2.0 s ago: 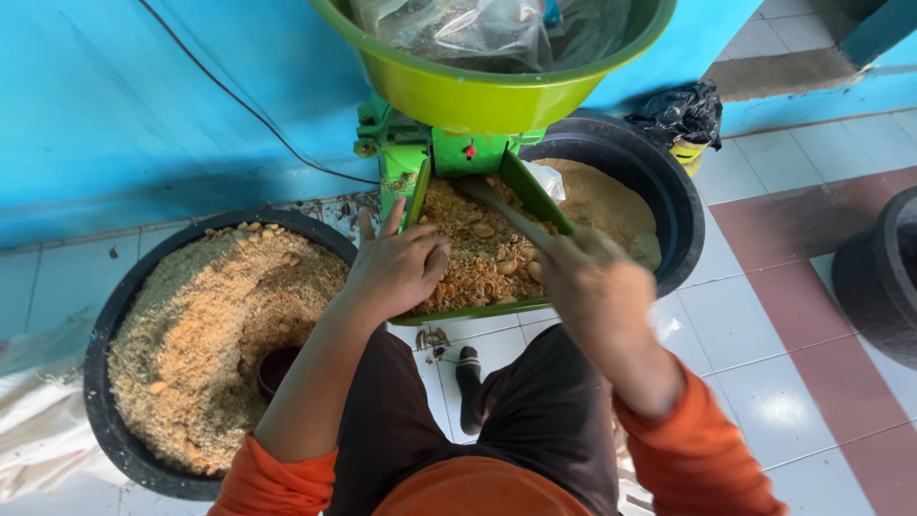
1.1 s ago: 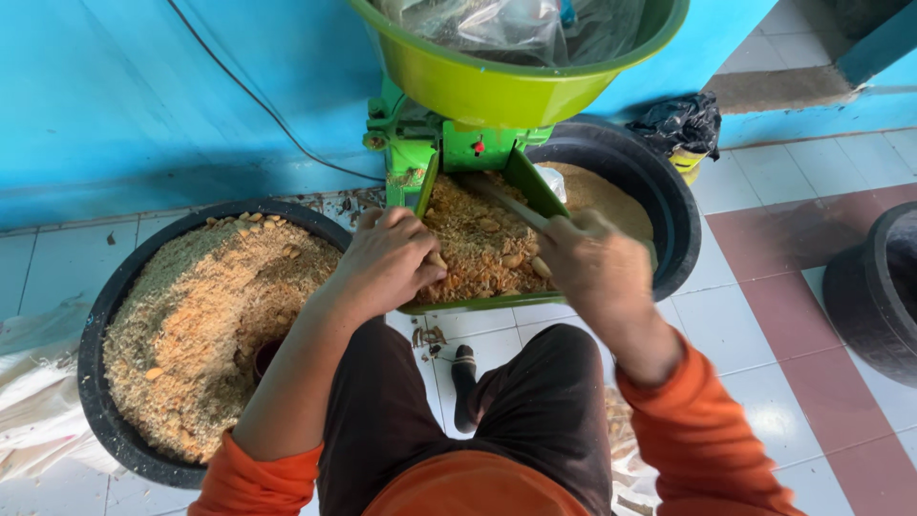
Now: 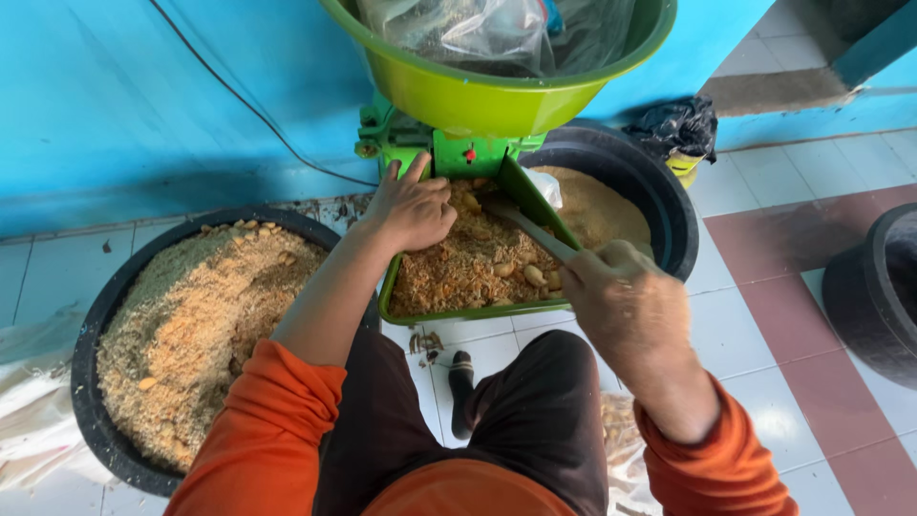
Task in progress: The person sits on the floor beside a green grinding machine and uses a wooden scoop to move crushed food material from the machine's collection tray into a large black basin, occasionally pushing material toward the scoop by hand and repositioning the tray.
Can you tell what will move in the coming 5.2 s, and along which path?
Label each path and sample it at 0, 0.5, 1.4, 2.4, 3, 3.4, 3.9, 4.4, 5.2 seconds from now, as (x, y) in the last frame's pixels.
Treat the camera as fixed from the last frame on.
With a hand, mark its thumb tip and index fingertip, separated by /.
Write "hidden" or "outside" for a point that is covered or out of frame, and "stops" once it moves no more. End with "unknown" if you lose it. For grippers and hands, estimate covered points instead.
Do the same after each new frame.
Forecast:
wooden spatula: (550, 242) (537, 229) (540, 238) (546, 246) (538, 226) (508, 229) (525, 226) (548, 239) (516, 249)
left hand: (451, 204)/(443, 193) (436, 227)/(437, 222) (438, 230)/(440, 238) (432, 238)/(431, 249) (425, 238)/(416, 248) (425, 239)/(414, 252) (424, 207)/(424, 213) (418, 208)/(410, 219) (420, 222)/(410, 232)
right hand: (562, 264)/(571, 266) (563, 255)/(573, 255) (567, 273)/(577, 269) (563, 271)/(574, 269) (552, 239)/(568, 244) (516, 248)/(532, 251) (530, 245)/(542, 243) (574, 254)/(599, 251) (519, 269)/(533, 266)

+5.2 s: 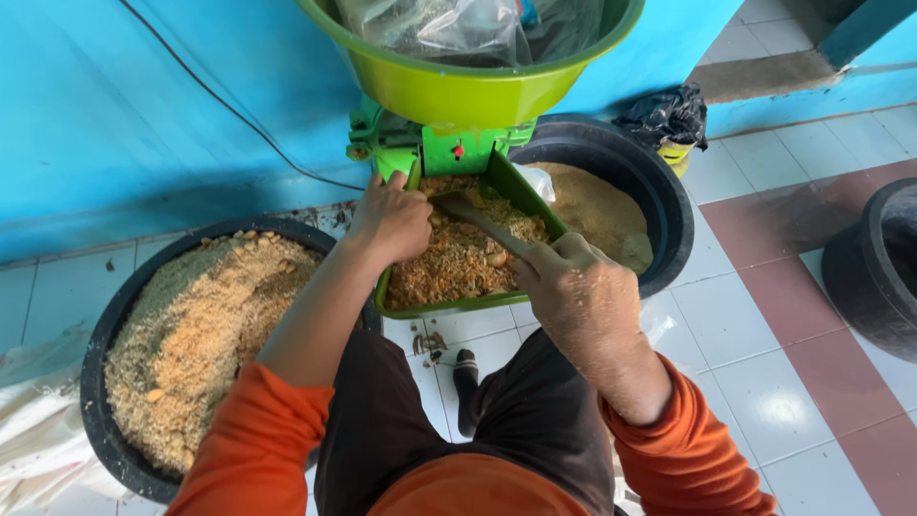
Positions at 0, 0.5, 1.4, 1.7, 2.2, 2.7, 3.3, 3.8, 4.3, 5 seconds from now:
wooden spatula: (509, 241) (499, 221) (502, 226) (497, 234) (502, 212) (537, 211) (563, 229) (585, 238) (596, 235) (537, 234)
left hand: (415, 222)/(406, 233) (428, 226)/(425, 220) (424, 240)/(425, 229) (429, 234)/(427, 225) (428, 234)/(427, 223) (432, 234)/(432, 222) (429, 234)/(431, 219) (472, 271)/(481, 245) (474, 271)/(481, 244) (455, 285)/(449, 265)
right hand: (513, 260)/(526, 257) (507, 240)/(520, 240) (513, 244)/(530, 243) (508, 255)/(518, 248) (497, 235)/(512, 224) (546, 224)/(565, 227) (606, 264)/(618, 258) (672, 290)/(683, 281) (681, 294)/(690, 288) (606, 279)/(614, 274)

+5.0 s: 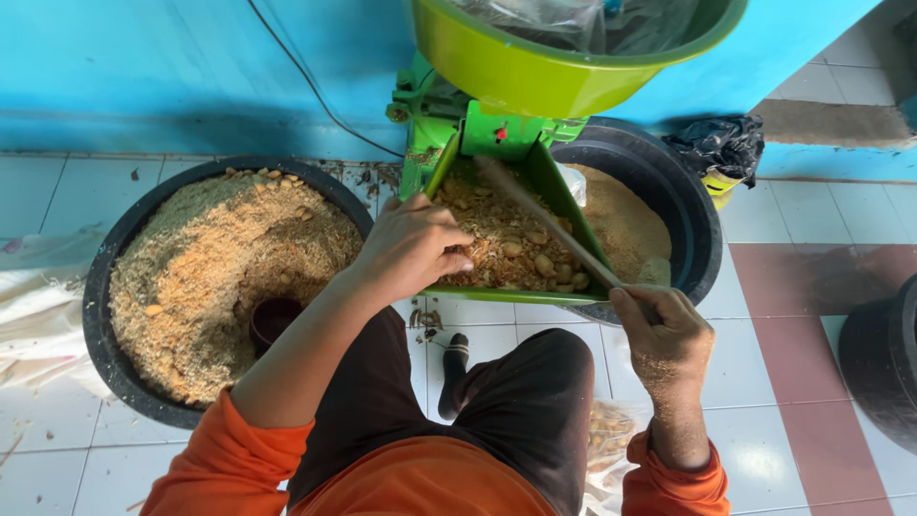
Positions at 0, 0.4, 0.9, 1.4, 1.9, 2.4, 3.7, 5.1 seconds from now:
wooden spatula: (562, 235) (575, 225) (578, 215) (465, 210) (262, 333) (179, 338) (170, 331) (193, 336)
dark red scoop bowl: (277, 324) (277, 324) (277, 324) (277, 324) (277, 324) (305, 330) (321, 357) (593, 186)
left hand: (467, 267)/(465, 246) (478, 235)/(469, 234) (482, 218)/(479, 203) (390, 233)/(390, 220) (271, 316)/(278, 321) (191, 340)/(194, 342) (180, 336)/(183, 335) (204, 325)/(208, 321)
right hand: (621, 296)/(630, 293) (638, 294)/(651, 288) (650, 277)/(660, 275) (539, 294)/(556, 293) (305, 327)/(311, 325) (301, 339)/(304, 342) (315, 342)/(300, 311) (610, 173)/(646, 125)

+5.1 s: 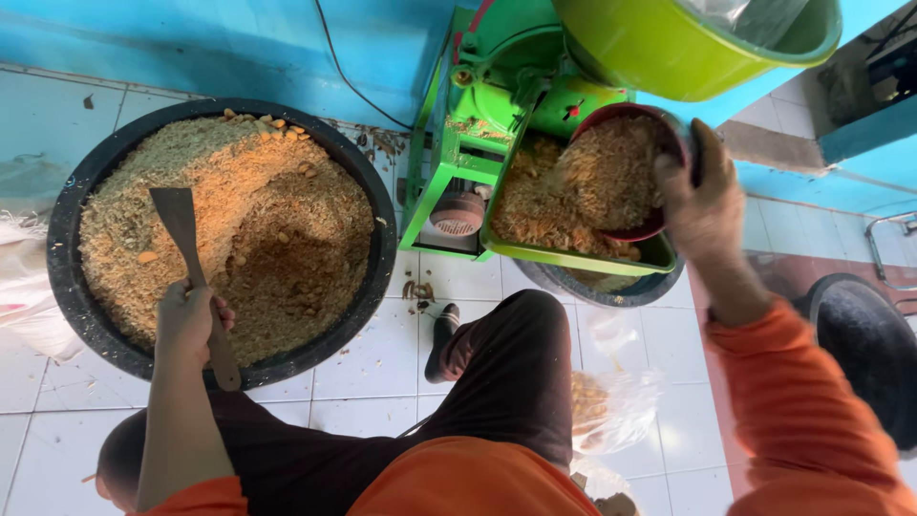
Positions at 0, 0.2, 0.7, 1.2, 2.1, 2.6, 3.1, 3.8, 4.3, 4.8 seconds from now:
wooden spatula: (199, 287) (219, 278) (270, 266) (351, 213) (24, 418) (64, 402) (88, 403) (496, 147) (532, 164) (538, 183)
dark red scoop bowl: (628, 172) (605, 156) (603, 164) (603, 173) (290, 282) stops
left hand: (213, 275)/(216, 271) (232, 282)/(232, 279) (282, 278)/(290, 275) (360, 223)/(356, 222) (44, 420)/(47, 416) (81, 407)/(84, 399) (106, 414)/(105, 403) (499, 168)/(498, 165) (538, 143)/(528, 142) (542, 154)/(541, 158)
right hand: (671, 159)/(702, 120) (622, 184)/(666, 127) (607, 212)/(639, 146) (598, 221)/(627, 174) (435, 266)/(438, 193) (521, 220)/(508, 173) (535, 205)/(517, 173) (584, 167)/(580, 151) (606, 188)/(602, 160) (623, 175)/(612, 173)

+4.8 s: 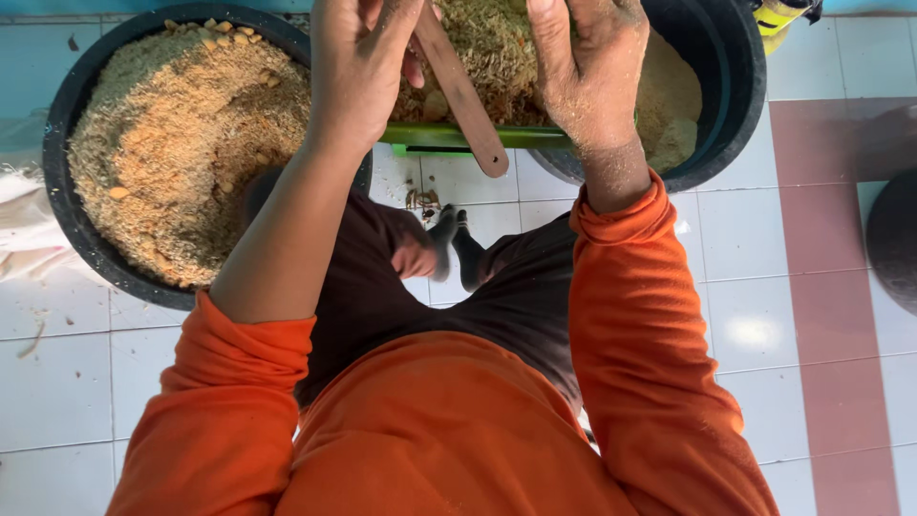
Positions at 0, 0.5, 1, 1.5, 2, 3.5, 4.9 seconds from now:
wooden spatula: (427, 36) (437, 39) outside (635, 51) (550, 29) (539, 29) (542, 42)
left hand: outside outside outside/(423, 1) (446, 33)/(435, 36) (451, 60)/(443, 44) (446, 88)/(442, 67) (441, 86)/(441, 66)
right hand: outside outside/(547, 2) (454, 224)/(450, 144) (682, 87)/(748, 84) (565, 71)/(600, 59) (575, 74)/(608, 63) (542, 77)/(558, 59)

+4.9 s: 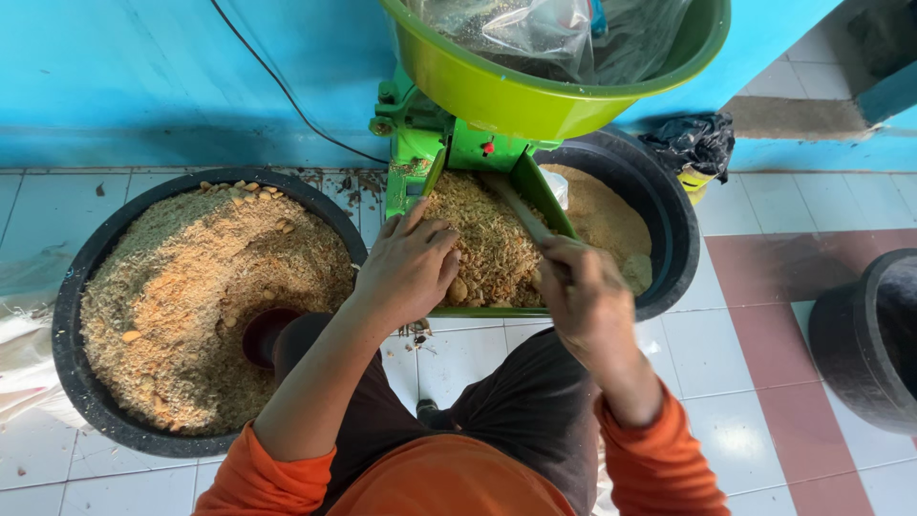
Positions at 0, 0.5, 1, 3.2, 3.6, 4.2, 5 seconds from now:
wooden spatula: (533, 226) (521, 224) (525, 235) (568, 335) (568, 335) (508, 209) (608, 248)

